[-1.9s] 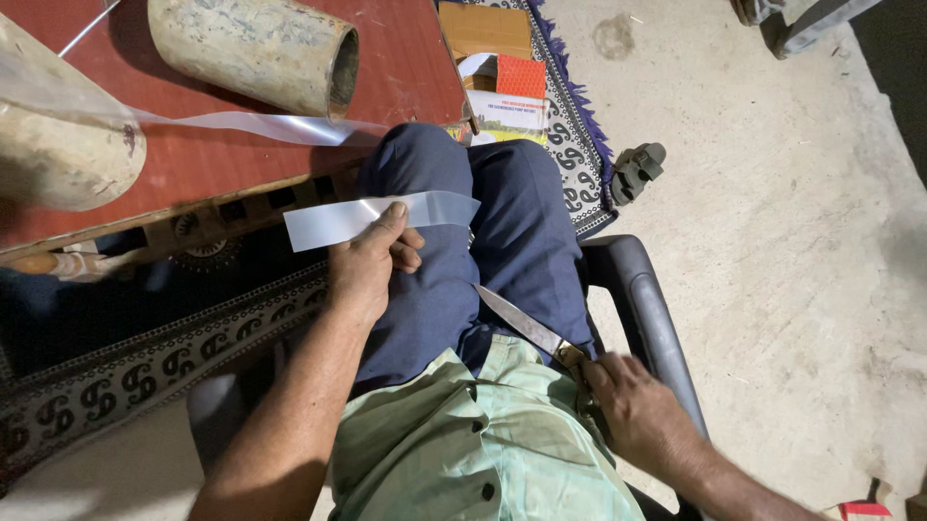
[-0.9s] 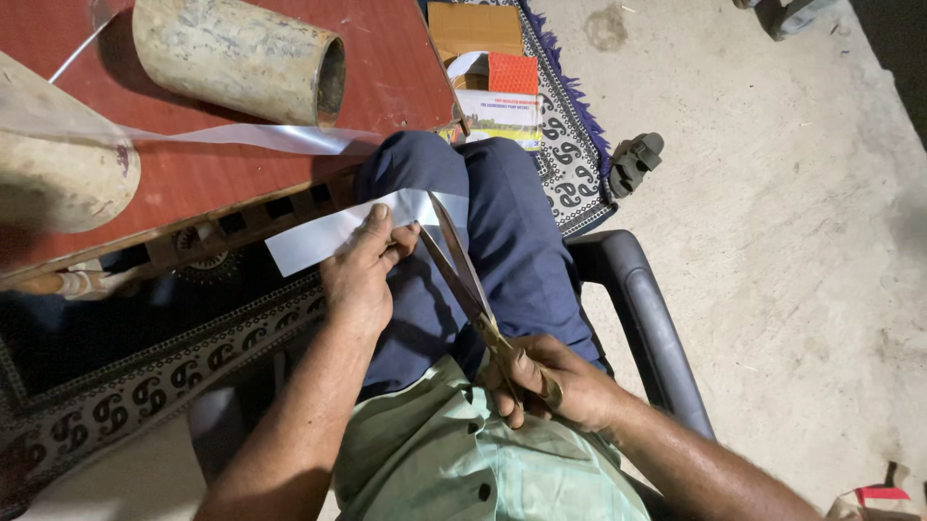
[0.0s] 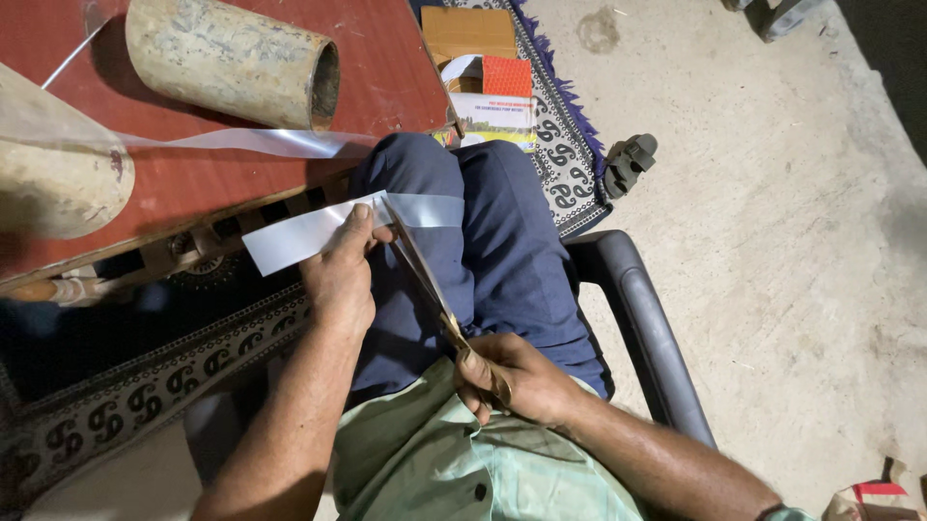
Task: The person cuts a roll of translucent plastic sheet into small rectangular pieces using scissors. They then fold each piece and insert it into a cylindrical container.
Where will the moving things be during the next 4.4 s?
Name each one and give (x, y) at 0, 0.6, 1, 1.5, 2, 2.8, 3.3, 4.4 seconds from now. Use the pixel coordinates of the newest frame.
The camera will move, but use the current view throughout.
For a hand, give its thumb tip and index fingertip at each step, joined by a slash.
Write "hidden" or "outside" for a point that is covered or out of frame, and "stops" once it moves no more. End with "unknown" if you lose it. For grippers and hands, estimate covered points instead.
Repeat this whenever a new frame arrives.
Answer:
brass-handled scissors: (450, 326) (429, 303) (426, 300) (427, 300) (465, 314) (545, 348) stops
translucent plastic strip: (316, 232) (318, 232) (319, 233) (320, 233) (263, 179) (119, 234) outside (255, 201)
left hand: (364, 210)/(365, 209) (364, 212)/(367, 214) (366, 214)/(369, 213) (365, 212)/(366, 212) (290, 188)/(280, 180) (121, 264)/(123, 258) outside (311, 222)/(323, 225)
right hand: (465, 357)/(465, 388) (435, 326)/(432, 366) (428, 332)/(430, 367) (428, 333)/(430, 366) (474, 374)/(494, 377) (560, 388)/(571, 358) (563, 388)/(589, 366) (567, 347)/(562, 337)

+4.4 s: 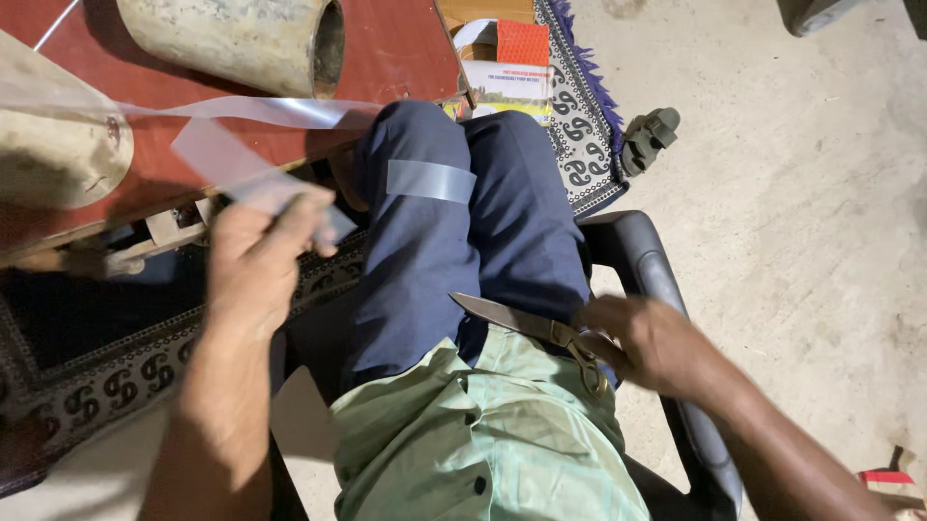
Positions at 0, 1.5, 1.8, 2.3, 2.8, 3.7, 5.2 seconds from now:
brass-handled scissors: (556, 333) (514, 320) stops
translucent plastic strip: (253, 174) (410, 189) (403, 184) (411, 193) (409, 192) (383, 184) (376, 197)
left hand: (313, 197)/(326, 201) (435, 204)/(440, 200) (427, 195)/(428, 194) (405, 184)/(406, 190) (393, 178)/(400, 187) (354, 163)/(362, 174) (408, 188)/(418, 201)
right hand: (578, 332)/(573, 322) (454, 208)/(452, 196) (453, 209)/(454, 208) (453, 218)/(443, 201) (451, 215)/(443, 201) (442, 204)/(441, 195) (486, 223)/(493, 193)

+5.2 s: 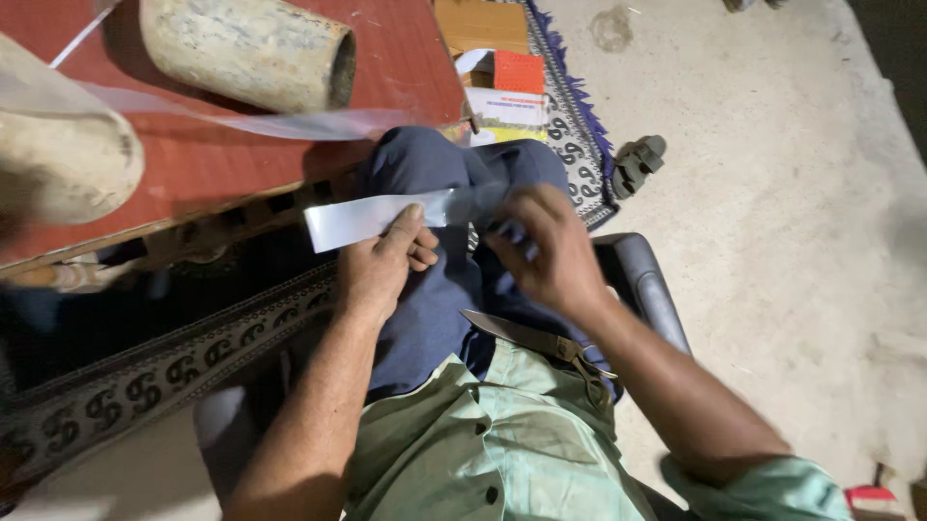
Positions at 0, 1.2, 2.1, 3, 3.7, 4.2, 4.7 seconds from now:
brass-handled scissors: (558, 346) (561, 345) (507, 337) stops
translucent plastic strip: (384, 216) (373, 210) (340, 184) (346, 175) (403, 192) (405, 202) (402, 202)
long translucent plastic ribbon: (246, 124) (246, 124) (246, 124) (246, 124) (108, 231) (117, 202) outside
left hand: (415, 208)/(424, 220) (403, 202)/(412, 215) (353, 187)/(355, 187) (347, 213)/(354, 204) outside (188, 132)/(128, 89) (390, 218)/(343, 163)
right hand: (492, 243)/(500, 214) (588, 378)/(588, 348) (471, 195)/(476, 188) (413, 177)/(417, 143) (406, 173)/(406, 175) (402, 181)/(404, 182) (401, 173)/(400, 176)

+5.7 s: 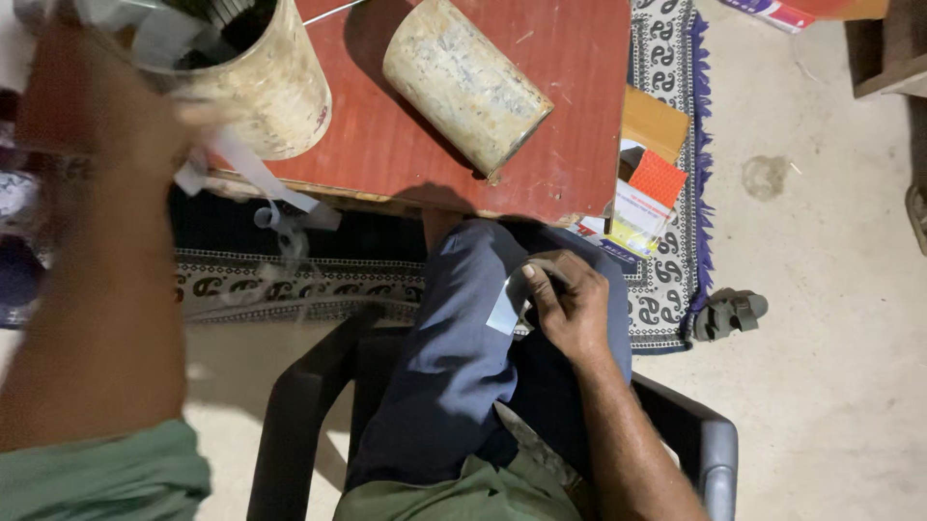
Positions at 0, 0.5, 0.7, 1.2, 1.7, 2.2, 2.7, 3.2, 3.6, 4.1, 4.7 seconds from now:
translucent plastic strip: (516, 292) (524, 301) (534, 301) (519, 312) (499, 389) (514, 369) (552, 368) (590, 343) (592, 337) (568, 219) (574, 231)
long translucent plastic ribbon: (246, 166) (222, 157) (234, 151) (260, 139) (281, 148) (206, 258) (200, 338) (194, 422) stops
whitish plastic strip: (166, 120) (166, 120) (166, 120) (166, 120) (166, 120) (166, 120) (166, 120) (166, 120) (166, 120) (407, 257) (135, 208)
left hand: (194, 90)/(80, 8) (237, 94)/(176, 48) unknown
right hand: (528, 266)/(529, 265) (533, 272)/(537, 270) (540, 275)/(544, 272) (532, 288)/(532, 286) (499, 363)/(500, 363) (528, 354)/(523, 352) (551, 363)/(544, 360) (613, 338)/(605, 324) (606, 333)/(599, 323) (568, 212)/(574, 216) (583, 219)/(585, 213)

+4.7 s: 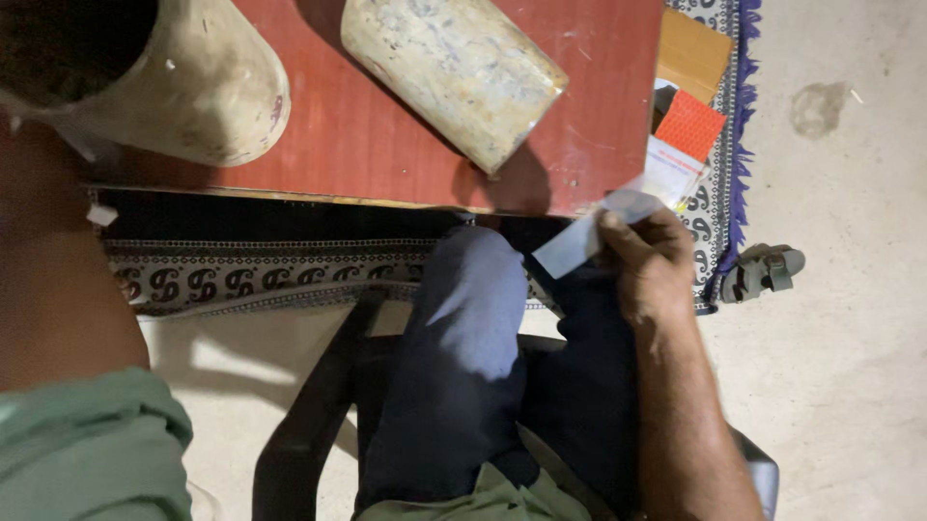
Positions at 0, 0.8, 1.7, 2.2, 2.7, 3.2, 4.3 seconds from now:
translucent plastic strip: (594, 232) (613, 227) (607, 228) (592, 206) (582, 213) stops
whitish plastic strip: (98, 213) (116, 235) (108, 195) outside hidden hidden (322, 131)
left hand: (68, 70)/(54, 87) (71, 123)/(39, 118) (69, 85)/(2, 39) outside unknown
right hand: (605, 216)/(607, 209) (630, 210)/(634, 201) (621, 213)/(621, 205) (605, 201)/(614, 200) (590, 211)/(595, 214) (598, 212)/(600, 209) (590, 207)/(591, 203)

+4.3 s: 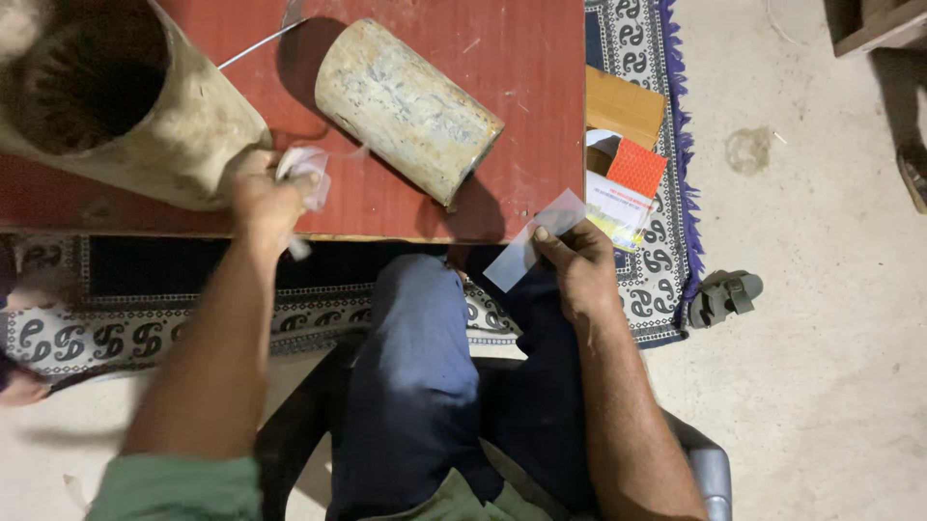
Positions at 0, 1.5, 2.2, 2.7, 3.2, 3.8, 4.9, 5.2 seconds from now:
brass-handled scissors: hidden (550, 459) hidden hidden (543, 516) (518, 389) (493, 79) (489, 30)
translucent plastic strip: (535, 239) (493, 158) stops
whitish plastic strip: (301, 181) (405, 156) (516, 143) (519, 152) stops
left hand: (320, 170)/(303, 154) (435, 116)/(426, 100) (536, 113)/(521, 82) (550, 233)/(547, 213) (509, 481)/(513, 466) (467, 365)/(479, 342) (402, 177)/(389, 174) (395, 159)/(377, 141)
right hand: (539, 231)/(539, 228) (571, 153)/(577, 142) (565, 157)/(569, 150) (608, 175)/(603, 178) (632, 210)/(630, 212) (516, 433)/(517, 380) (505, 47)/(515, 55) (512, 155)/(506, 165)

